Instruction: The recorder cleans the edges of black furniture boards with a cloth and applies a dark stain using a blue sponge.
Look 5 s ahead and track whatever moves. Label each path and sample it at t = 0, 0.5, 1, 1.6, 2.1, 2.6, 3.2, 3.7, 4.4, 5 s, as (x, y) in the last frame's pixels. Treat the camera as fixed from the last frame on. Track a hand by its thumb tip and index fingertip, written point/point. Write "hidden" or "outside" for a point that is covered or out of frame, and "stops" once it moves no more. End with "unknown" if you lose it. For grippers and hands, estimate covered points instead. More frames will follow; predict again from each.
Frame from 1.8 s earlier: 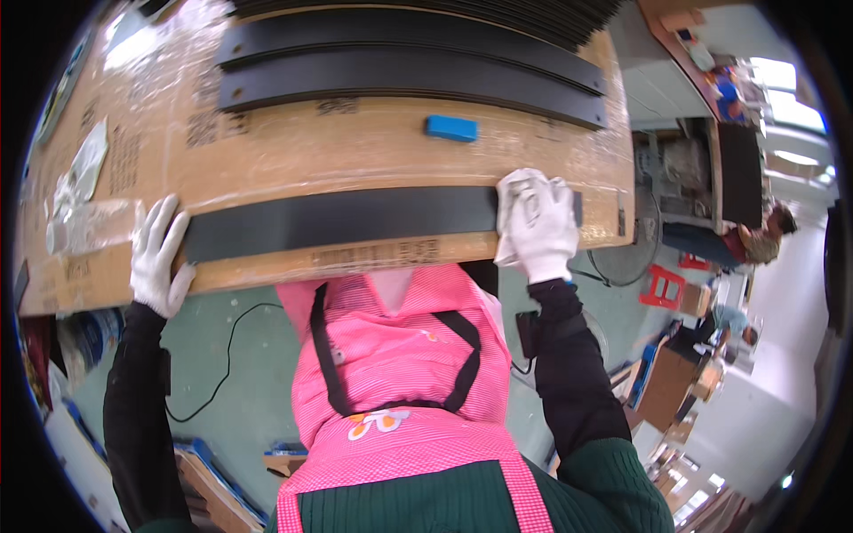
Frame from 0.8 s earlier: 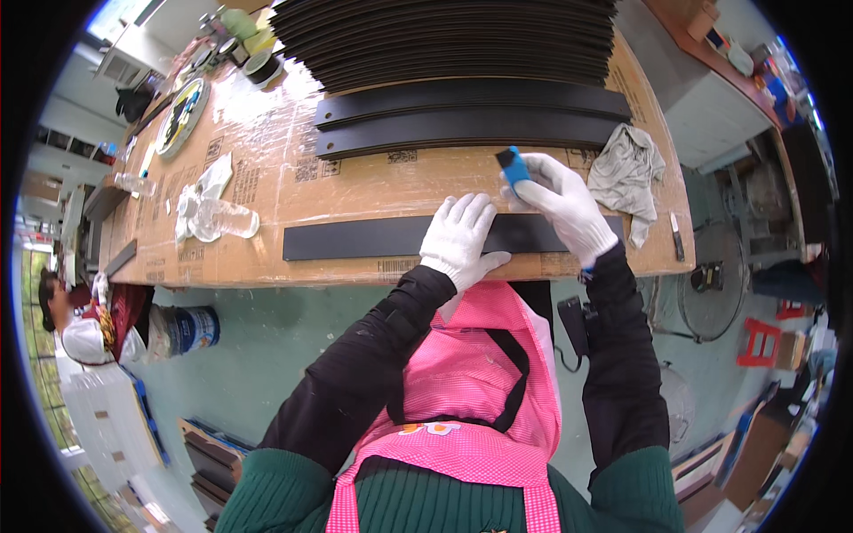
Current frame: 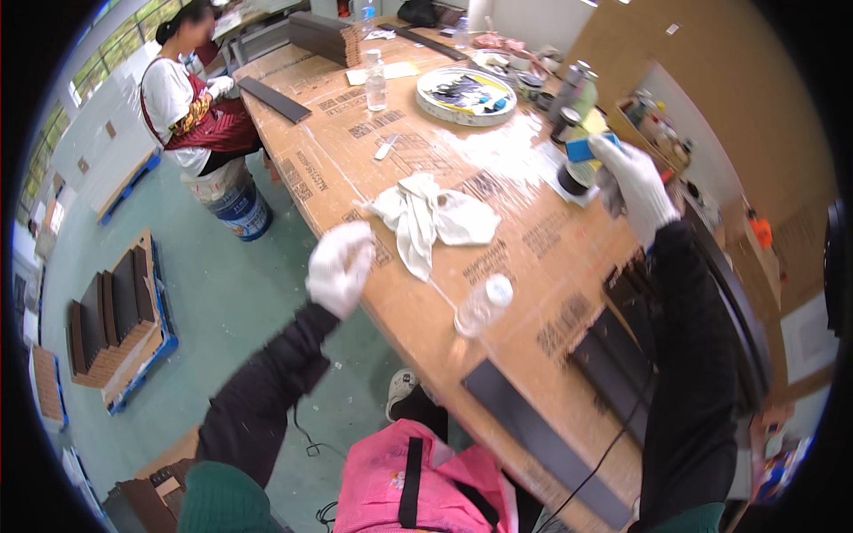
blue sponge block: (590, 148) (505, 100) (561, 150) (697, 355) outside hidden outside (389, 147) (454, 107) (456, 103)
left hand: (375, 257)/(371, 243) (375, 187)/(355, 160) (372, 173)/(351, 147) (364, 178)/(354, 149) (338, 172)/(343, 153) (364, 188)/(366, 168) (357, 211)/(354, 185) (313, 171)/(317, 162) (303, 149)/(303, 147) (299, 154)/(300, 151)
right hand: (595, 143)/(597, 164) (502, 93)/(507, 105) (565, 153)/(565, 161) (700, 354)/(696, 355) outside unknown

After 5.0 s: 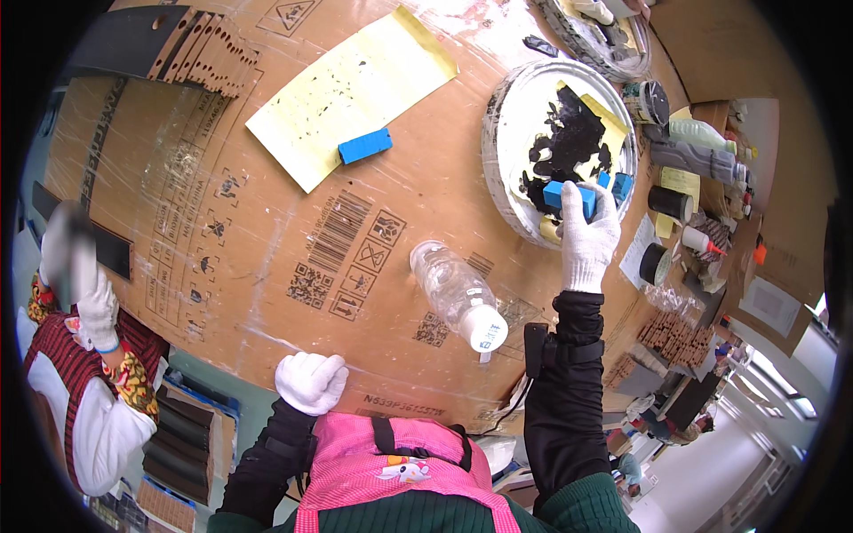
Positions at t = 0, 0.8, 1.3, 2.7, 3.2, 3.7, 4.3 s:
blue sponge block: (569, 199) (553, 193) (562, 208) (558, 503) (576, 481) (594, 461) (619, 422)
left hand: (344, 369)/(338, 363) (341, 369)/(337, 365) (343, 359)/(337, 355) (448, 443)/(445, 443) (502, 459)/(499, 451) (542, 410)/(525, 413) (573, 431)/(593, 420)
right hand: (564, 186)/(575, 192) (543, 174)/(557, 190) (557, 195)/(568, 201) (571, 505)/(563, 484) (578, 486)/(582, 475) (595, 465)/(594, 456) (621, 423)/(620, 418)

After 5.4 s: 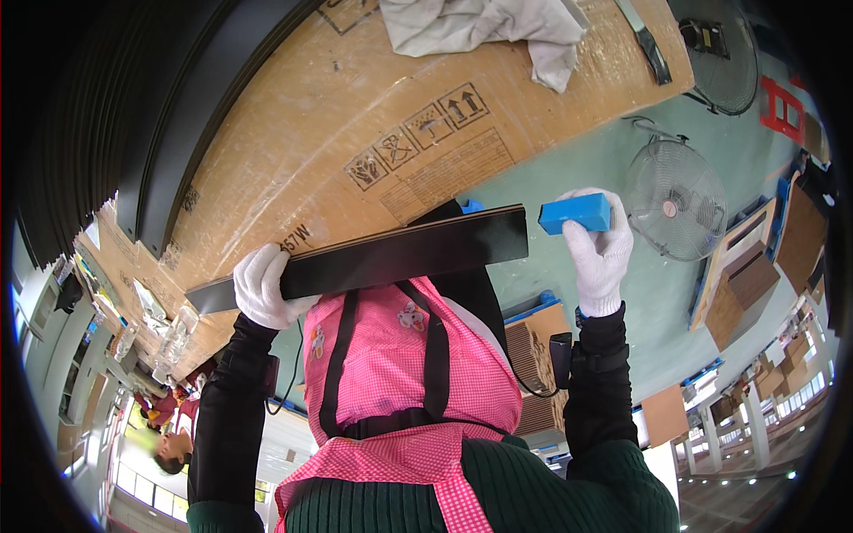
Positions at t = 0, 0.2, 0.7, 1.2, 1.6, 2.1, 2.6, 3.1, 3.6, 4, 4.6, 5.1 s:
long black board: (367, 263) (365, 258) (363, 256) (364, 257) (363, 256) (361, 256) (361, 253) (359, 250) (359, 247) (338, 260) (310, 217) (270, 183)
blue sponge block: (574, 215) (565, 216) (554, 208) (559, 218) (555, 211) (553, 229) (553, 263) (554, 259) (551, 262) (571, 286) (201, 304) (200, 309)
left hand: (317, 288)/(286, 253) (315, 286)/(284, 252) (317, 289)/(278, 251) (316, 288)/(278, 251) (314, 287)/(278, 251) (316, 289)/(276, 250) (313, 286)/(276, 249) (314, 283)/(276, 248) (313, 281)/(276, 248) (321, 288)/(291, 247) (347, 243)/(335, 226) (326, 250)/(306, 233)
right hand: (561, 224)/(575, 194) (550, 227)/(566, 196) (539, 217)/(556, 189) (542, 226)/(558, 195) (541, 220)/(558, 189) (539, 240)/(555, 212) (532, 273)/(556, 246) (533, 268)/(560, 246) (530, 269)/(559, 245) (548, 293)/(577, 262) (213, 313)/(190, 294) (210, 307)/(189, 308)

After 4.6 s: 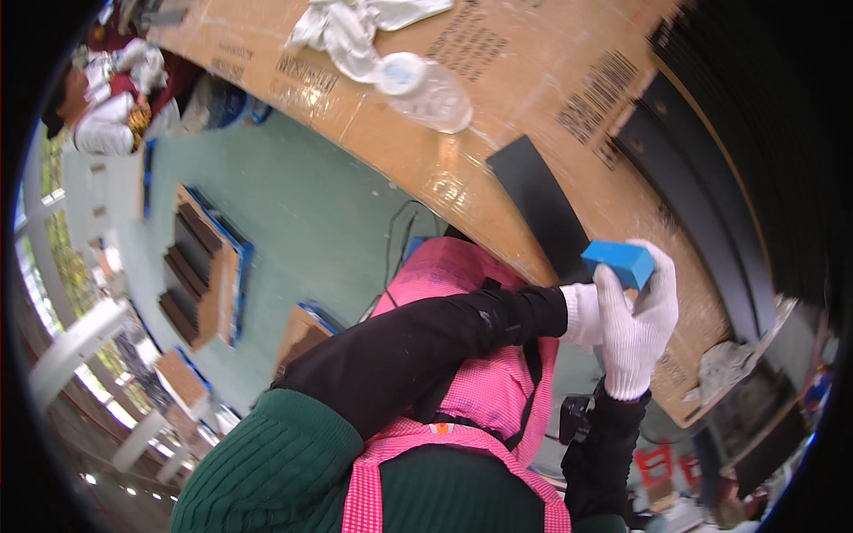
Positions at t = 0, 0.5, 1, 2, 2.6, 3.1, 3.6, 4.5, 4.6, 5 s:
long black board: (576, 264) (576, 194) (580, 203) (601, 292) (582, 276) (579, 275) (579, 275) (562, 263) (563, 264) (559, 257)
blue sponge block: (618, 263) (533, 183) (530, 181) (613, 254) (583, 289) (611, 309) (626, 293) (544, 156) (545, 157) (553, 155)
left hand: (609, 341)/(619, 329) (629, 349)/(640, 334) (633, 354)/(646, 336) (640, 341)/(657, 317) (618, 323)/(638, 297) (405, 249)/(389, 181) (530, 318)/(558, 290) (535, 304)/(570, 300) (535, 303)/(570, 299) (534, 299)/(565, 291)
right hand: (600, 273)/(629, 245) (526, 195)/(534, 161) (518, 195)/(534, 164) (601, 261)/(621, 241) (576, 293)/(590, 274) (615, 318)/(614, 292) (632, 297)/(633, 277) (531, 165)/(550, 146) (533, 168)/(552, 149) (540, 165)/(562, 147)

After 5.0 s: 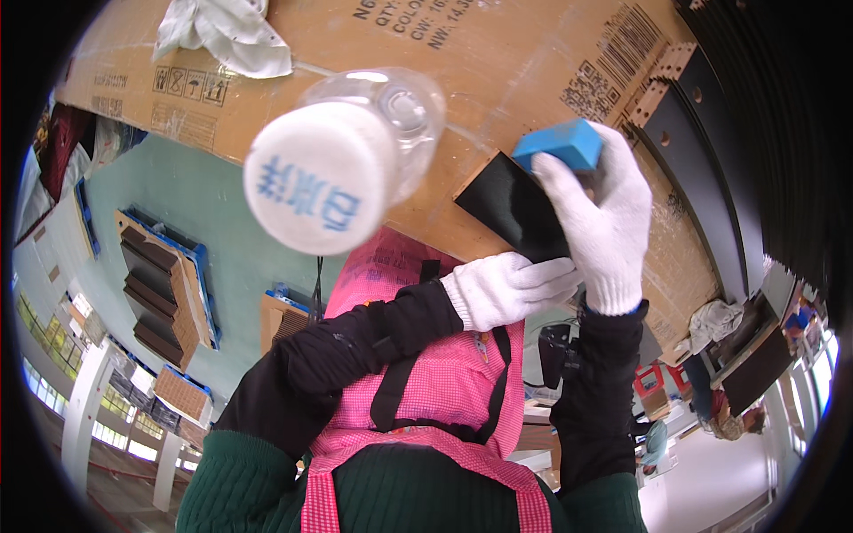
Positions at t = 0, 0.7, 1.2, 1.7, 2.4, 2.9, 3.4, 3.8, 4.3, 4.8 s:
long black board: (553, 244) (568, 275) (590, 296) (651, 339) (604, 276) (623, 285) (614, 282) (614, 282) (606, 269) (611, 272)
blue sponge block: (557, 147) (650, 327) (648, 381) (669, 387) (657, 368) (669, 357) (672, 347) (671, 343) (673, 341) (638, 373)
left hand: (530, 296)/(564, 287) (496, 279)/(533, 271) (518, 277)/(581, 258) (541, 264)/(582, 238) (563, 262)/(626, 232) (599, 294)/(642, 256) (577, 275)/(631, 243) (580, 275)/(634, 243) (571, 261)/(630, 233) (577, 265)/(633, 238)
right hand: (542, 164)/(567, 133) (641, 331)/(656, 318) (650, 381)/(647, 371) (674, 395)/(676, 374) (660, 374)/(660, 364) (674, 361)/(672, 349) (675, 348)/(674, 342) (672, 343)/(675, 336) (670, 344)/(674, 337) (634, 375)/(642, 367)

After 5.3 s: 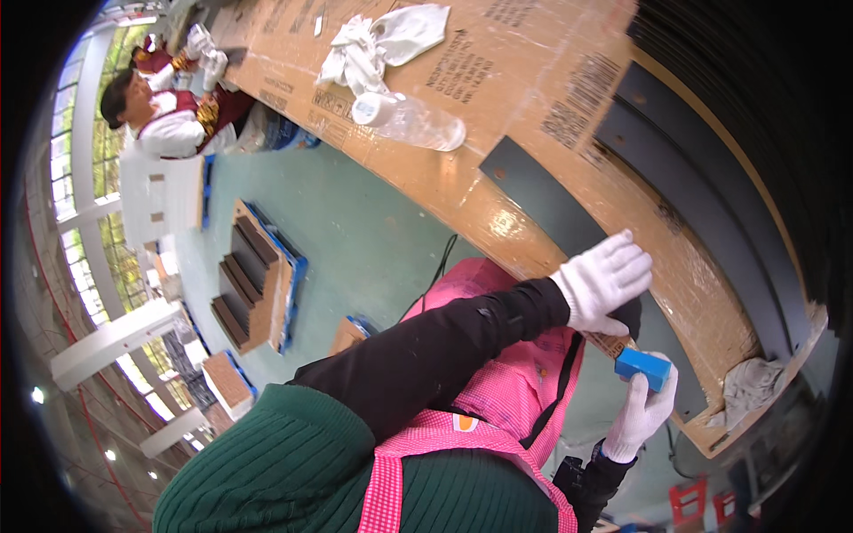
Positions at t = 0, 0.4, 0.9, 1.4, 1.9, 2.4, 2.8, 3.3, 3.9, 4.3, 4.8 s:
long black board: (600, 251) (568, 219) (610, 248) (608, 251) (592, 236) (581, 227) (602, 256) (601, 267) (620, 290) (631, 297) (650, 324)
blue sponge block: (642, 368) (545, 198) (536, 198) (527, 198) (518, 198) (510, 129) (503, 177) (487, 258) (615, 378) (645, 405) (713, 378)
left hand: (619, 326)/(647, 277) (609, 273)/(624, 245) (596, 323)/(615, 287) (479, 335)/(499, 299) (453, 354)/(474, 315) (460, 368)/(484, 326) (466, 355)/(490, 309) (615, 336)/(649, 295) (557, 263)/(609, 210) (589, 287)/(634, 259) (610, 330)/(652, 287)
right hand: (634, 373)/(649, 356) (531, 220)/(551, 186) (479, 222)/(483, 183) (474, 217)/(479, 177) (504, 212)/(519, 182) (502, 145)/(514, 123) (454, 229)/(466, 200) (462, 262)/(495, 243) (607, 389)/(626, 365) (655, 413)/(645, 399) (718, 393)/(718, 366)

